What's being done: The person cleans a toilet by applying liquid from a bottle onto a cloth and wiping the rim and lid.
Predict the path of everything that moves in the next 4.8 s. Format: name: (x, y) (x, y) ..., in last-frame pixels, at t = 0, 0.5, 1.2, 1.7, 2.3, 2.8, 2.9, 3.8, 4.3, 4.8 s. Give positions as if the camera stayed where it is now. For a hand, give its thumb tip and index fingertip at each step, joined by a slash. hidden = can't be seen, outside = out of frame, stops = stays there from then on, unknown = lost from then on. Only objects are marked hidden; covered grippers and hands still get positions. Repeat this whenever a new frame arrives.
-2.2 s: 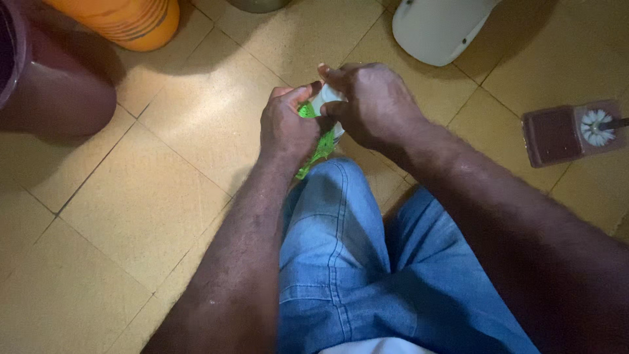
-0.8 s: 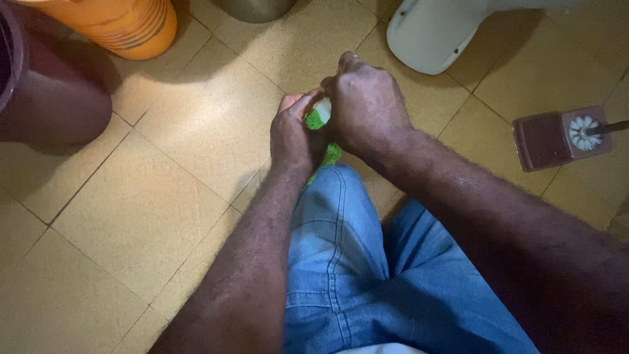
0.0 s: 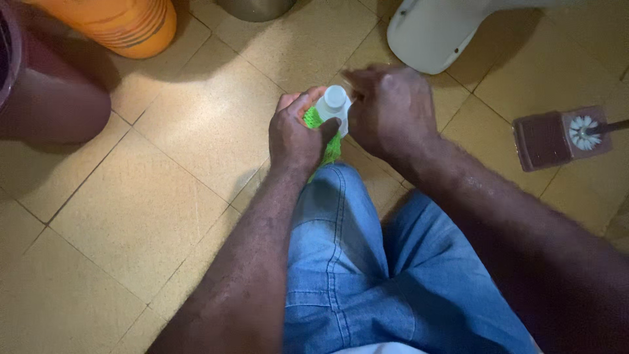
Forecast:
white plastic bottle with blue label: (334, 112) (333, 112) (301, 111) (209, 123) (185, 105) stops
green mesh cloth: (329, 146) (332, 147) (307, 146) (227, 151) (300, 121) outside outside outside outside outside
left hand: (336, 125)/(322, 93) (341, 123)/(323, 91) (311, 115)/(285, 90) (212, 121)/(170, 103) (269, 93)/(279, 94) outside outside outside outside outside
right hand: (359, 100)/(344, 75) (335, 109)/(339, 84) (309, 117)/(314, 82) (293, 125)/(297, 93) (310, 121)/(303, 80) outside outside outside outside outside

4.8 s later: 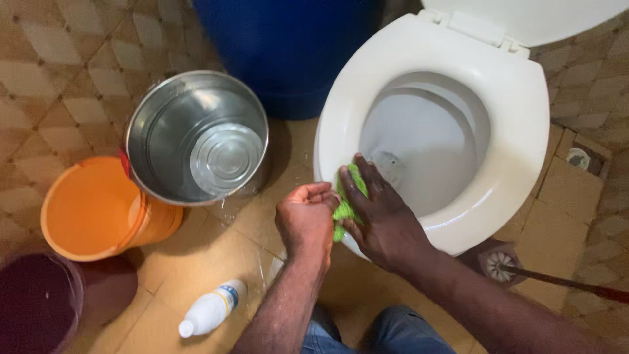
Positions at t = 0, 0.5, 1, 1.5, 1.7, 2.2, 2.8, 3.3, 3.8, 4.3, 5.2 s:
green mesh cloth: (348, 194) (343, 188) (391, 230) (432, 221) (498, 187) (523, 160) (518, 141) (511, 112) (476, 195) (373, 222) (333, 193)
left hand: (334, 197)/(330, 184) (329, 203)/(327, 192) (368, 223)/(358, 180) (408, 219)/(390, 177) (417, 225)/(397, 180) (427, 242)/(403, 181) (428, 245)/(399, 178) (426, 241)/(394, 172) (411, 234)/(390, 172) (333, 224)/(324, 196) (330, 209)/(324, 195)
right hand: (343, 220)/(346, 169) (332, 215)/(331, 171) (400, 233)/(394, 196) (447, 216)/(460, 179) (499, 196)/(521, 159) (519, 181)/(533, 145) (514, 167)/(530, 132) (507, 134)/(522, 98) (477, 229)/(475, 191) (396, 272)/(370, 231) (344, 243)/(341, 192)

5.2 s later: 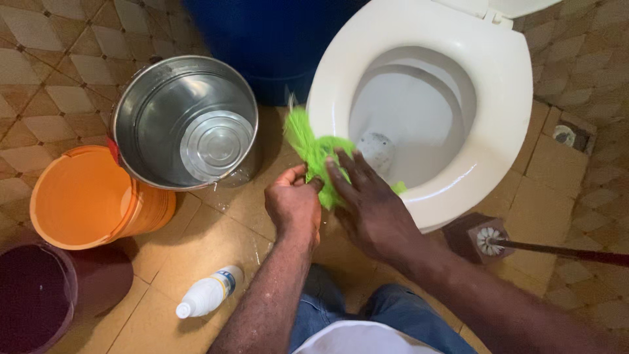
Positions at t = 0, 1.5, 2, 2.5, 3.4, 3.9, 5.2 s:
green mesh cloth: (321, 160) (322, 139) (343, 148) (346, 137) (318, 91) (339, 143) (358, 178)
left hand: (319, 179)/(313, 166) (319, 146)/(310, 129) (328, 145)/(319, 139) (323, 120)/(325, 112) (312, 141)/(313, 112) (326, 161)/(328, 137) (336, 189)/(336, 174)
right hand: (334, 211)/(329, 159) (325, 155)/(320, 108) (358, 138)/(357, 110) (371, 116)/(364, 88) (326, 119)/(320, 66) (337, 167)/(333, 117) (360, 220)/(353, 182)

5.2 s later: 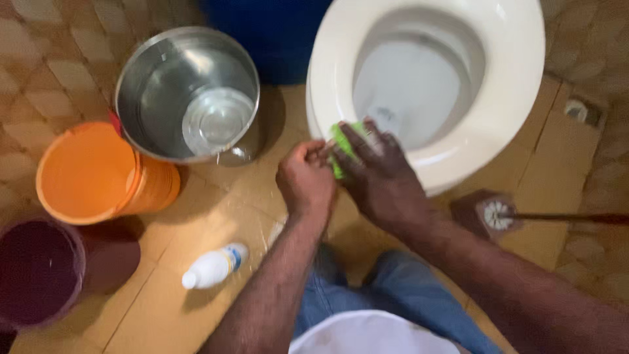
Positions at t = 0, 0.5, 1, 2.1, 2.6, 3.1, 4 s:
green mesh cloth: (343, 146) (365, 174) (377, 179) (422, 162) (438, 154) (409, 161) (474, 123)
left hand: (324, 160)/(323, 146) (334, 189)/(321, 168) (328, 192)/(319, 175) (334, 187)/(320, 172) (325, 181)/(319, 168) (321, 178)/(317, 164) (319, 171)/(318, 161)
right hand: (347, 186)/(339, 149) (373, 202)/(364, 167) (378, 203)/(377, 166) (413, 182)/(425, 149) (432, 165)/(447, 134) (401, 184)/(408, 150) (452, 138)/(475, 105)

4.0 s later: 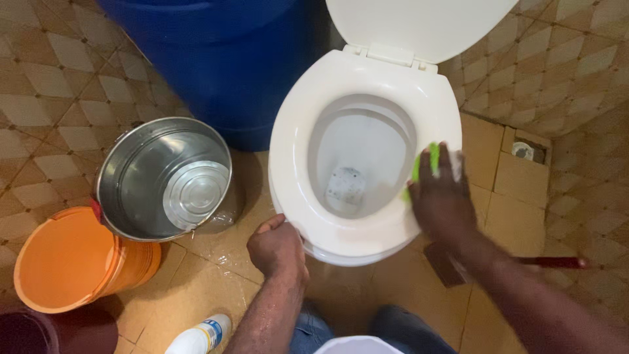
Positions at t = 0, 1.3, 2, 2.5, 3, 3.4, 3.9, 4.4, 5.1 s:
green mesh cloth: (425, 165) (424, 161) (445, 131) (437, 124) (430, 124) (438, 105) (439, 98) (430, 86) (434, 101)
left hand: (287, 228)/(286, 216) (279, 219)/(276, 206) (279, 210)/(277, 200) (277, 215)/(275, 204) (277, 215)/(273, 204) (276, 218)/(272, 206) (278, 220)/(273, 207) stops
right hand: (407, 181)/(424, 148) (407, 180)/(425, 147) (423, 155)/(440, 120) (419, 148)/(436, 111) (413, 150)/(428, 113) (419, 134)/(435, 94) (419, 126)/(435, 85) (413, 111)/(428, 71) (417, 129)/(431, 90)

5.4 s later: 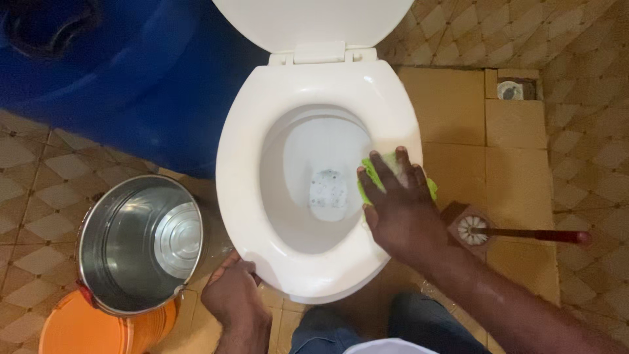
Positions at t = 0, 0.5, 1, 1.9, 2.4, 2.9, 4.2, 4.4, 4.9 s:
green mesh cloth: (385, 177) (357, 252) (292, 247) (259, 233) (266, 234) (292, 248) (396, 113) (389, 135) (372, 184)
left hand: (251, 266)/(245, 252) (245, 263)/(245, 247) (255, 258)/(254, 244) (247, 251)/(250, 241) (247, 255)/(242, 238) (270, 268)/(264, 242) (347, 256)/(341, 238) (337, 254)/(330, 236) (311, 252)/(303, 228)
right hand: (370, 200)/(367, 160) (319, 276)/(308, 238) (276, 289)/(259, 249) (259, 272)/(235, 236) (265, 275)/(237, 236) (292, 306)/(271, 268) (382, 148)/(387, 105) (378, 161)/(385, 121) (356, 218)/(342, 185)

